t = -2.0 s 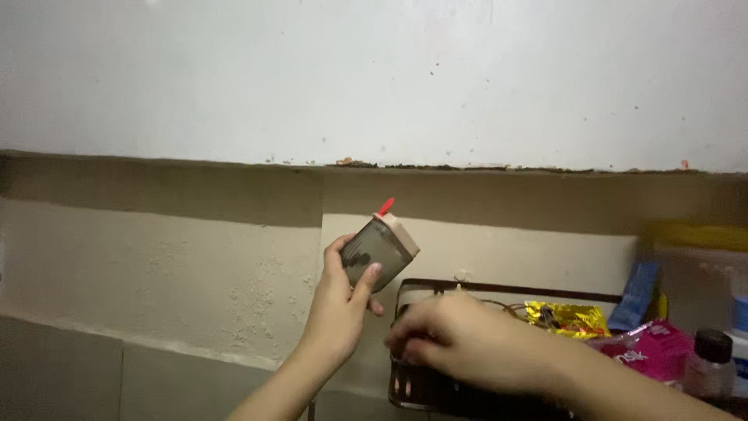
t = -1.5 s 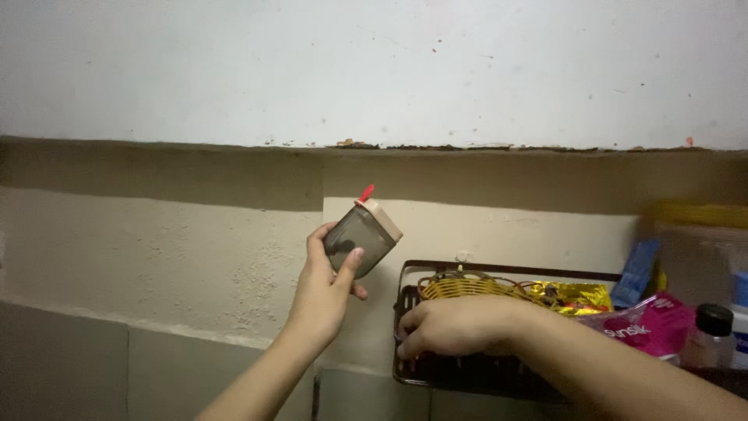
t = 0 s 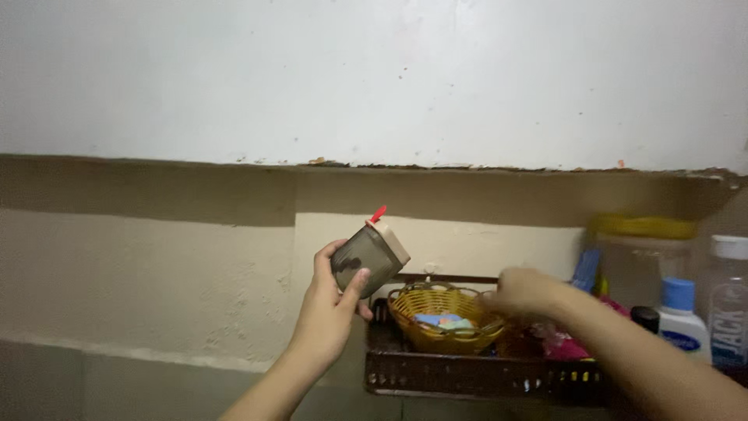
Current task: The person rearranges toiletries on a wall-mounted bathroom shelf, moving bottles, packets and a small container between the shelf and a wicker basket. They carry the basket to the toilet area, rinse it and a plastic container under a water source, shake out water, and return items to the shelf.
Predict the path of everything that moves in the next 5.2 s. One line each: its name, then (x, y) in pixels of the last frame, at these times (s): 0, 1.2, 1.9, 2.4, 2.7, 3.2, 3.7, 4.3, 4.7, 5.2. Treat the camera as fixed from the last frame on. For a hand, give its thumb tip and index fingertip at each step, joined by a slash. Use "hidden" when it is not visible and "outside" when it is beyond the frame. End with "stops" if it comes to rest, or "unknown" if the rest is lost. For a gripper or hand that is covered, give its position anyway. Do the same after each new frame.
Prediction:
smoky plastic container with beige rim: (369, 258) (437, 256) (459, 257) (583, 245) (689, 243) outside outside outside (695, 310) (695, 310)
yellow wicker basket of soaps: (446, 319) (454, 324) (425, 320) stops
yellow jar lid: (644, 227) (644, 227) (644, 227) (644, 227) (644, 227) (644, 227) (648, 228) (523, 253) (515, 270) (554, 281)
left hand: (365, 271)/(344, 242) (415, 276)/(395, 248) (426, 277)/(412, 242) (505, 283)/(489, 264) (537, 330)/(529, 309) (537, 314)/(531, 292) (639, 247)/(639, 211) (510, 268)/(512, 263) (488, 274)/(492, 271) (517, 291)/(523, 278)
right hand: (477, 307)/(502, 306) (490, 314)/(492, 297) (483, 299)/(479, 274) (530, 253)/(532, 247) (582, 261)/(597, 226) (603, 283)/(606, 255) outside (663, 248)/(680, 246) (613, 279)/(624, 254) (609, 312)/(585, 280)

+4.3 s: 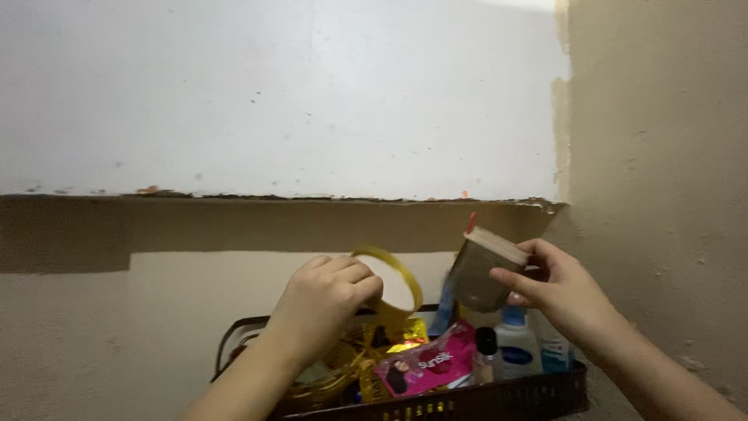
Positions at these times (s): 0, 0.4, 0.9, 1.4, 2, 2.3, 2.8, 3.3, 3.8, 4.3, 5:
smoky plastic container with beige rim: (487, 270) (435, 347) (435, 347) (435, 347) (456, 353) (451, 356) (447, 365) stops
yellow jar lid: (387, 281) (375, 299) (410, 307) (481, 237) (491, 243) (485, 249) stops
clear Jack bottle with white cap: (554, 347) (554, 347) (554, 347) (554, 347) (554, 347) (554, 347) (554, 347) (553, 317) (548, 315) (547, 313) (545, 308)
blue sachet: (444, 308) (444, 308) (444, 308) (444, 308) (444, 308) (444, 308) (448, 292) (452, 286) (450, 288) stops
left hand: (366, 299)/(367, 293) (343, 306)/(345, 304) (372, 322)/(376, 308) (414, 345)/(396, 304) (455, 350)/(422, 313) (449, 345)/(422, 313) (458, 301)/(437, 266) (462, 289)/(445, 269) (463, 302)/(442, 274) (456, 303)/(440, 276) (453, 308)/(442, 282)
right hand: (492, 270)/(507, 267) (459, 300)/(468, 275) (451, 333)/(431, 305) (499, 276)/(486, 257) (520, 254)/(506, 231) (514, 265)/(501, 239) (587, 265)/(583, 248) (542, 329)/(566, 313) (539, 333)/(560, 310) (536, 348)/(537, 301) (533, 309)/(534, 298)

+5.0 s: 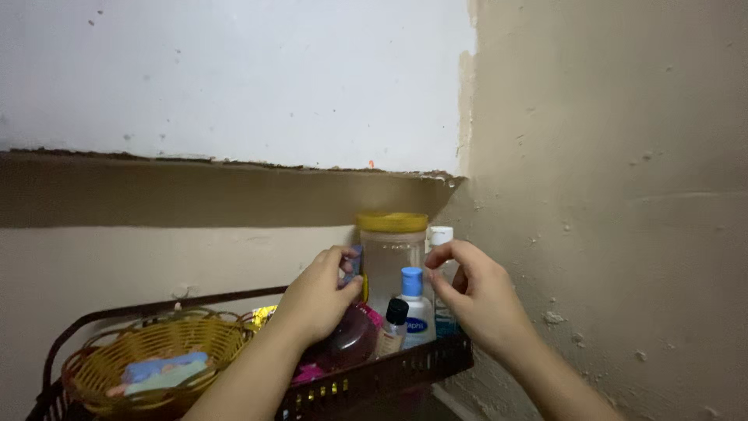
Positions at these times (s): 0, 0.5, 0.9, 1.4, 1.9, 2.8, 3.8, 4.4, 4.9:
smoky plastic container with beige rim: (346, 338) (346, 338) (346, 338) (334, 324) (373, 246) (277, 247) (258, 236) (316, 309) (305, 320)
blue sachet: (352, 267) (350, 264) (353, 269) (346, 280) (346, 280) hidden (288, 298) hidden hidden
left hand: (358, 281)/(349, 256) (357, 282)/(349, 265) (356, 270)/(349, 271) (327, 240)/(329, 247) (321, 227)/(332, 242) (299, 243)/(248, 230) (279, 230)/(228, 217) (306, 254)/(285, 239) (203, 271)/(217, 250)
right hand: (430, 278)/(432, 267) (386, 323)/(386, 302) (384, 300)/(394, 291) (322, 354)/(354, 289) (364, 286)/(392, 249) (340, 286)/(344, 284) (302, 303)/(314, 305) (309, 284)/(316, 256) (289, 304)/(273, 286)

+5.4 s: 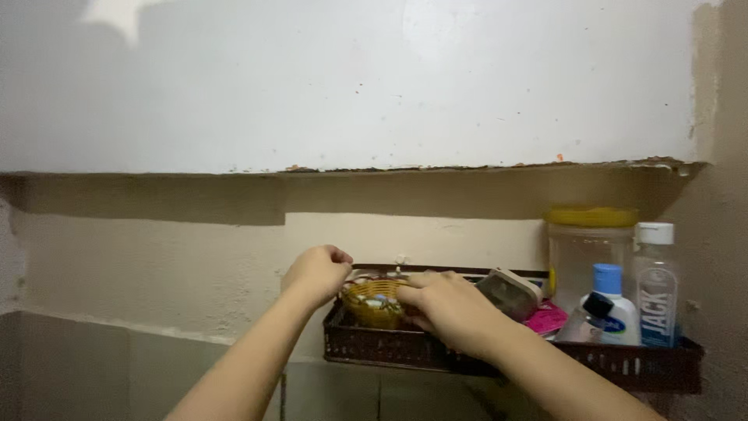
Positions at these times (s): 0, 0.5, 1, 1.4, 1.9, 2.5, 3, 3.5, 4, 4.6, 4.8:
yellow wicker basket of soaps: (381, 301) (379, 300) (375, 271) (210, 369) outside outside hidden hidden hidden hidden hidden
left hand: (345, 269)/(346, 265) (357, 275)/(334, 297) (345, 260)/(350, 270) (165, 374)/(188, 373) outside unknown
right hand: (408, 318)/(408, 304) (410, 324)/(405, 310) (398, 307)/(373, 271) outside/(204, 376) outside outside unknown

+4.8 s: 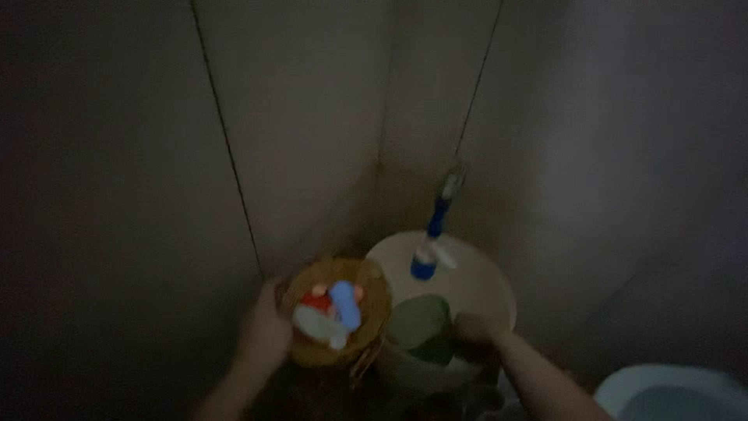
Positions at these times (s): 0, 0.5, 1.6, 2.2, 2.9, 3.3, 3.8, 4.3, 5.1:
yellow wicker basket of soaps: (334, 311) (343, 270) hidden hidden hidden hidden hidden hidden outside
translucent green water dipper: (421, 327) (510, 215) hidden hidden hidden hidden hidden hidden (613, 237)
left hand: (286, 312)/(277, 286) (273, 255)/(260, 226) unknown
right hand: (429, 325)/(435, 350) (565, 254)/(583, 276) unknown

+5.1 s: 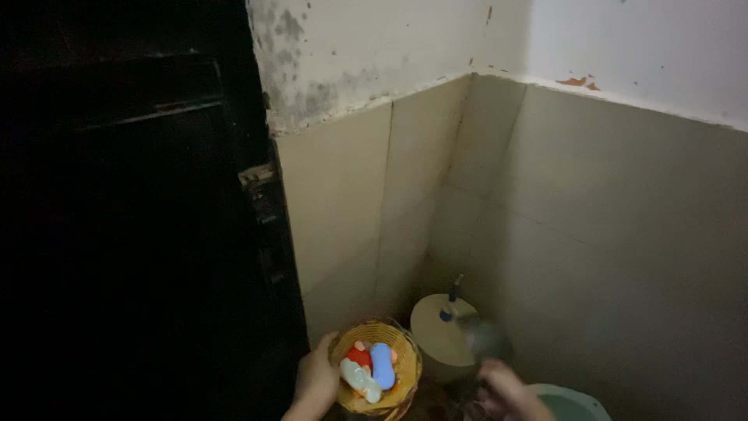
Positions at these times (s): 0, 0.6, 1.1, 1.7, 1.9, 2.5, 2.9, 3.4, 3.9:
yellow wicker basket of soaps: (374, 368) (425, 360) (430, 381) (395, 386) (400, 385) (503, 378) (519, 393) outside outside
translucent green water dipper: (485, 340) (436, 358) (436, 358) (436, 358) (436, 358) (436, 358) (436, 358) (436, 358) hidden
left hand: (334, 354)/(336, 336) (380, 336)/(373, 327) (354, 361)/(343, 366) (355, 376)/(367, 373) (363, 371)/(373, 370) (388, 408)/(380, 401) (470, 338)/(486, 364) (521, 390)/outside outside
right hand: (476, 361)/(480, 368) (455, 356)/(433, 355) (471, 379)/(442, 385) (474, 394)/(450, 407) (466, 389)/(445, 405) (553, 380)/(504, 374) outside/(531, 392) outside unknown

